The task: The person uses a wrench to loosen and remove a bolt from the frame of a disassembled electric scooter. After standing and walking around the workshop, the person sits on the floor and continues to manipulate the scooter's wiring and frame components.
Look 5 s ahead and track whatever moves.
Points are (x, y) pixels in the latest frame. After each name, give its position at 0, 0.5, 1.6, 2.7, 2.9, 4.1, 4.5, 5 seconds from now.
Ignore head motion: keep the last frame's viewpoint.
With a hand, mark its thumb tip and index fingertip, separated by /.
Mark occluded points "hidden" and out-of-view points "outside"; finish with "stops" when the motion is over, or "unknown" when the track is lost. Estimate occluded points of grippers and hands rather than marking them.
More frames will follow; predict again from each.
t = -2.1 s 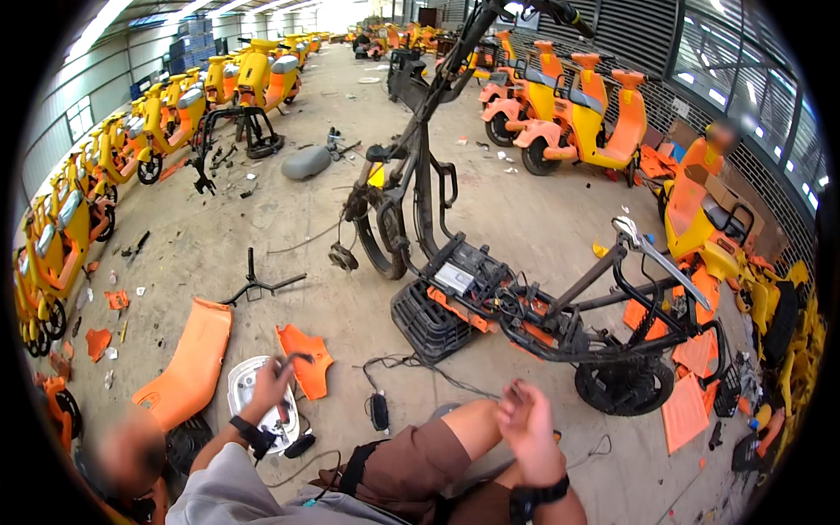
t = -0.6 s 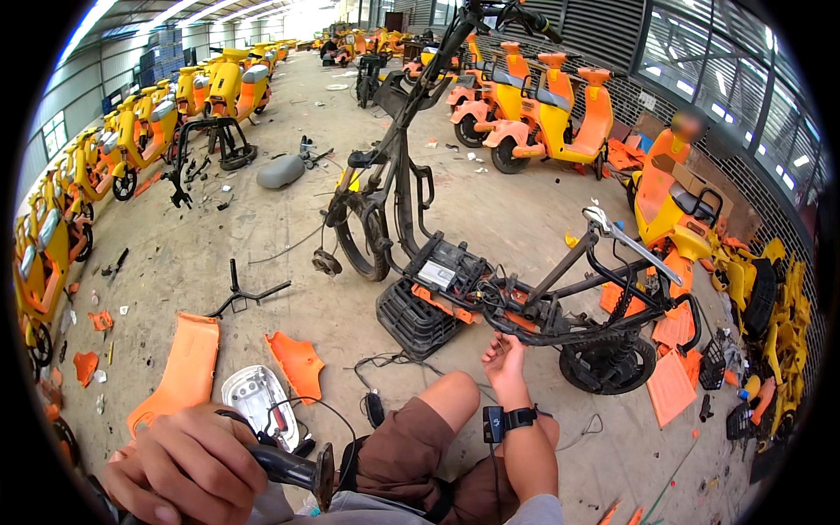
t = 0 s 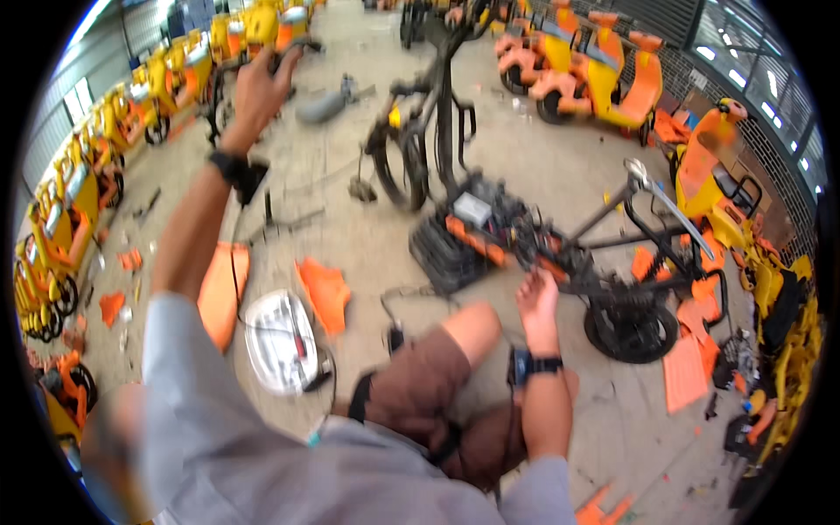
black curved metal kickstand: (289, 50) (386, 59) (530, 330) (537, 318) (543, 304) (570, 297) stops
left hand: (295, 83)/(288, 81) (398, 67)/(380, 70) (553, 298)/(554, 309) (550, 292)/(552, 304) (565, 288)/(564, 292) (575, 305)/(570, 298) (561, 297)/(573, 282) (558, 308)/(577, 285)
right hand: (538, 322)/(530, 323) (608, 237)/(602, 228) (540, 307)/(548, 307) (548, 297)/(542, 304) (562, 303)/(556, 303) (561, 318)/(559, 312) (564, 303)/(559, 299) (583, 291)/(574, 306)

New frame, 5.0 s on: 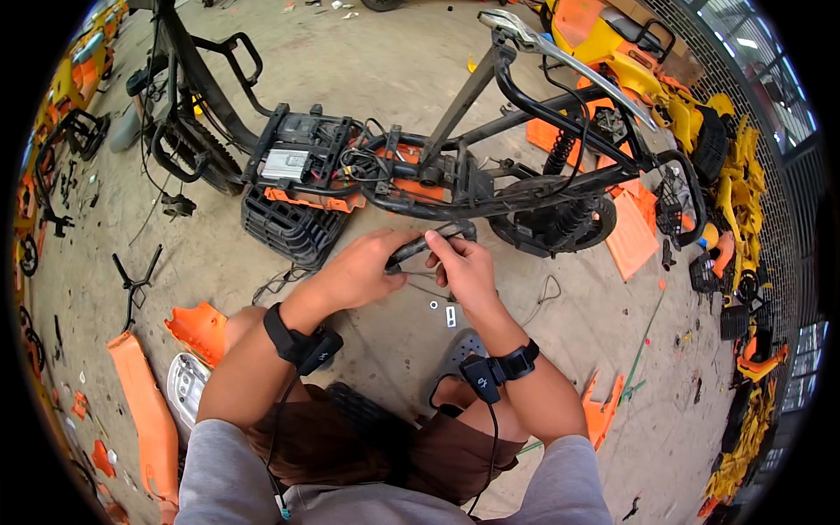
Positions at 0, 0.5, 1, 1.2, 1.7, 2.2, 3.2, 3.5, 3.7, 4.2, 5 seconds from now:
black curved metal kickstand: (417, 245) (417, 246) (433, 250) (433, 254) (438, 261) (423, 255) (399, 238) (387, 225) (374, 207) (363, 203) (404, 227)
left hand: (404, 280)/(418, 232) (390, 271)/(400, 230) (406, 293)/(409, 254) (406, 295)/(405, 261) (421, 300)/(415, 270) (413, 295)/(402, 266) (384, 263)/(379, 242) (374, 230)/(378, 211) (352, 205)/(361, 190) (348, 191)/(347, 191) (393, 216)/(399, 206)
right hand: (431, 236)/(429, 259) (446, 225)/(445, 248) (474, 218)/(467, 240) (473, 219)/(469, 242) (471, 218)/(464, 239) (453, 218)/(445, 239) (427, 211)/(418, 233) (423, 199)/(397, 221) (412, 196)/(384, 228) (390, 214)/(393, 214) (600, 349)/(587, 344)

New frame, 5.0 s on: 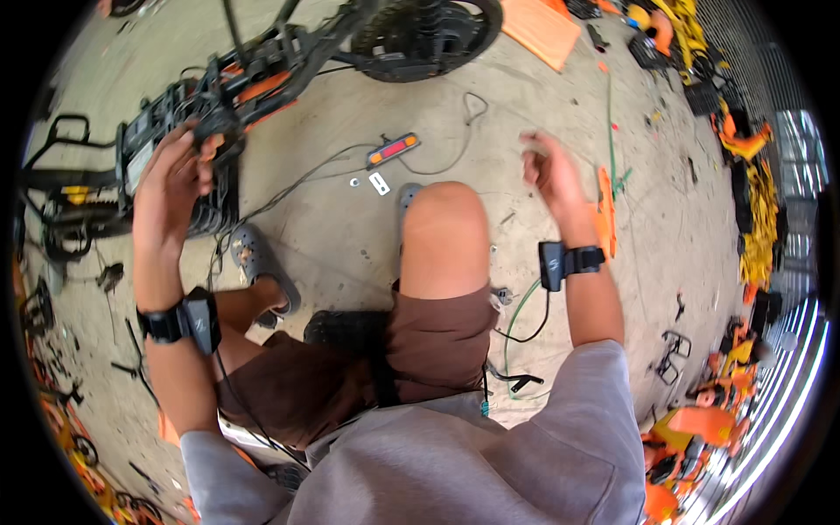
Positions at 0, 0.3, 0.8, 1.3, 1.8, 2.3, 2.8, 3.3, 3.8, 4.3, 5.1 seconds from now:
black curved metal kickstand: (210, 135) (204, 168) (240, 161) (252, 150) (255, 137) (235, 205) (236, 219) (240, 216) (281, 193) hidden hidden
small silver nut: (493, 248) (493, 248) (490, 251) (459, 239) (393, 216) (232, 163) (220, 192) (225, 183) hidden hidden hidden
left hand: (185, 135)/(201, 121) (174, 173)/(192, 156) (211, 161)/(220, 149) (247, 152)/(253, 142) (249, 129)/(248, 117) (211, 181)/(232, 159) (216, 173)/(242, 165) (222, 175)/(247, 168) (258, 138)/(274, 131) (295, 61)/(298, 69) (349, 69)/(338, 70)
right hand: (541, 137)/(522, 138) (486, 262)/(489, 259) (475, 262)/(480, 261) (515, 210)/(511, 208) (279, 102)/(277, 95) (255, 157)/(251, 138) (248, 191)/(243, 173) (246, 188)/(247, 164) (290, 124)/(288, 108) (358, 78)/(349, 85) (341, 215)/(342, 221)

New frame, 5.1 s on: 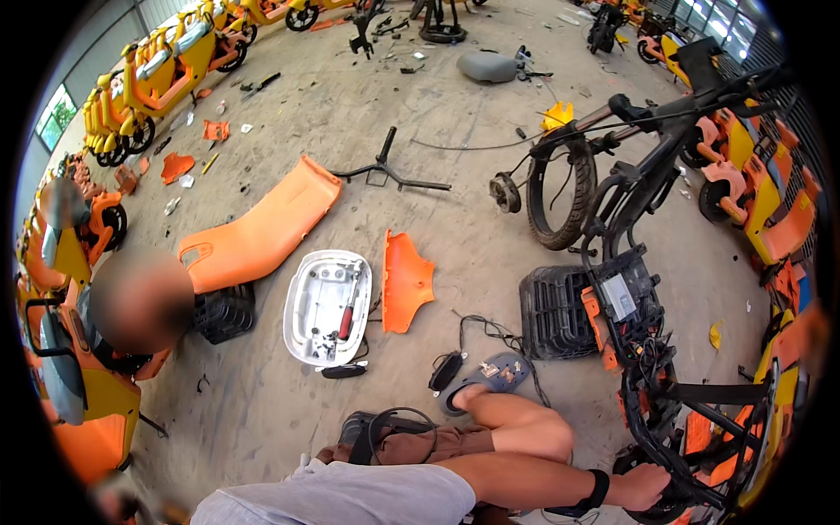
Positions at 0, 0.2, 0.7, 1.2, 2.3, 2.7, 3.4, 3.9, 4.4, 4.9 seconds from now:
black curved metal kickstand: hidden hidden hidden hidden hidden hidden hidden hidden (658, 396) (659, 414)
left hand: (654, 495)/(654, 487) (650, 488)/(652, 479) (653, 481)/(659, 465) (664, 458)/(663, 443) (669, 439)/(663, 421) (670, 439)/(662, 421) (668, 437)/(661, 425) (665, 421)/(662, 418) (669, 389)/(664, 394) (668, 404)/(665, 411)
right hand: (531, 462)/(523, 460) (519, 454)/(512, 452) (508, 451)/(502, 449) (501, 452)/(495, 451) (492, 464)/(489, 456) (492, 464)/(487, 456) (491, 463)/(486, 456) (485, 458)/(480, 453) stops

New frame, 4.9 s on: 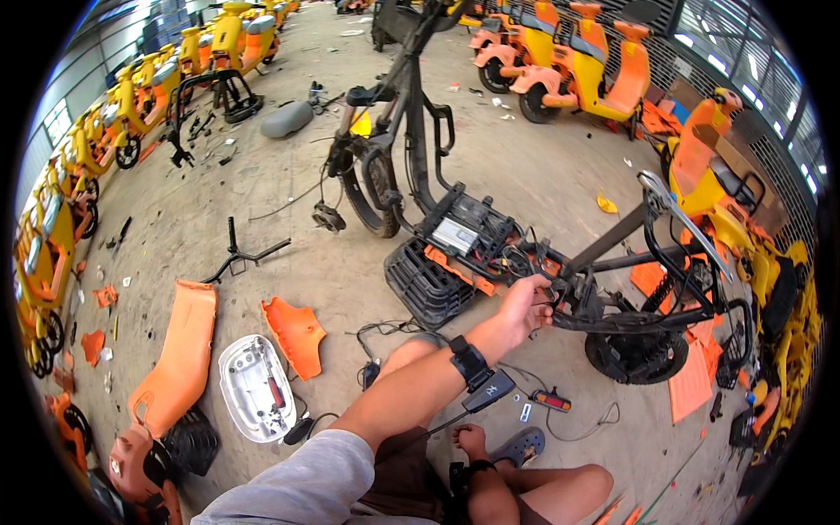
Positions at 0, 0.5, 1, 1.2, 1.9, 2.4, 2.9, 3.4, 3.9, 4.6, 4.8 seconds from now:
black curved metal kickstand: (546, 297) (542, 295) (532, 297) (537, 295) (534, 297) (531, 295) (517, 294) (528, 300) (521, 303) (561, 322) (556, 330)
left hand: (547, 283)/(551, 291) (540, 281)/(545, 285) (534, 283)/(535, 287) (539, 282)/(539, 287) (539, 284)/(540, 288) (541, 283)/(541, 287) (522, 280)/(523, 281) (534, 291)/(539, 294) (534, 294)/(539, 296) (559, 309)/(556, 304) (557, 315)/(555, 310)

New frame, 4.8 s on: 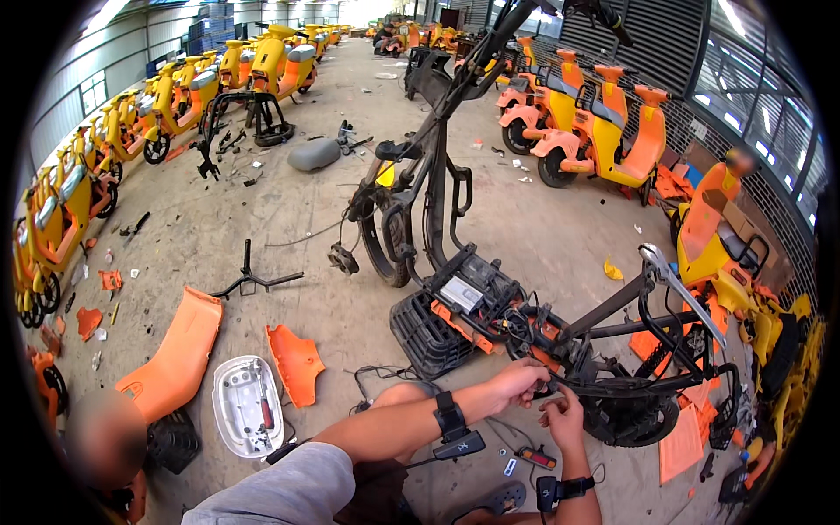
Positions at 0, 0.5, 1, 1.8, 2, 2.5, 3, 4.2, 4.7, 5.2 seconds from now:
black curved metal kickstand: (546, 390) (550, 394) (557, 380) (561, 353) (545, 359) (546, 362) (527, 324) (528, 324) (497, 322) (521, 344)
left hand: (548, 376)/(546, 371) (555, 373)/(558, 375) (548, 353)/(561, 353) (536, 352)/(545, 354) (544, 369)/(546, 366) (541, 362)/(546, 369) (518, 336)/(536, 323) (507, 325)/(522, 326) (481, 313)/(479, 316) (513, 338)/(521, 342)
right hand: (550, 405)/(555, 387) (529, 406)/(534, 399) (537, 400)/(535, 400) (561, 391)/(554, 386) (549, 393)/(549, 387) (562, 390)/(562, 384) (579, 395)/(579, 389) (541, 420)/(541, 413) stops

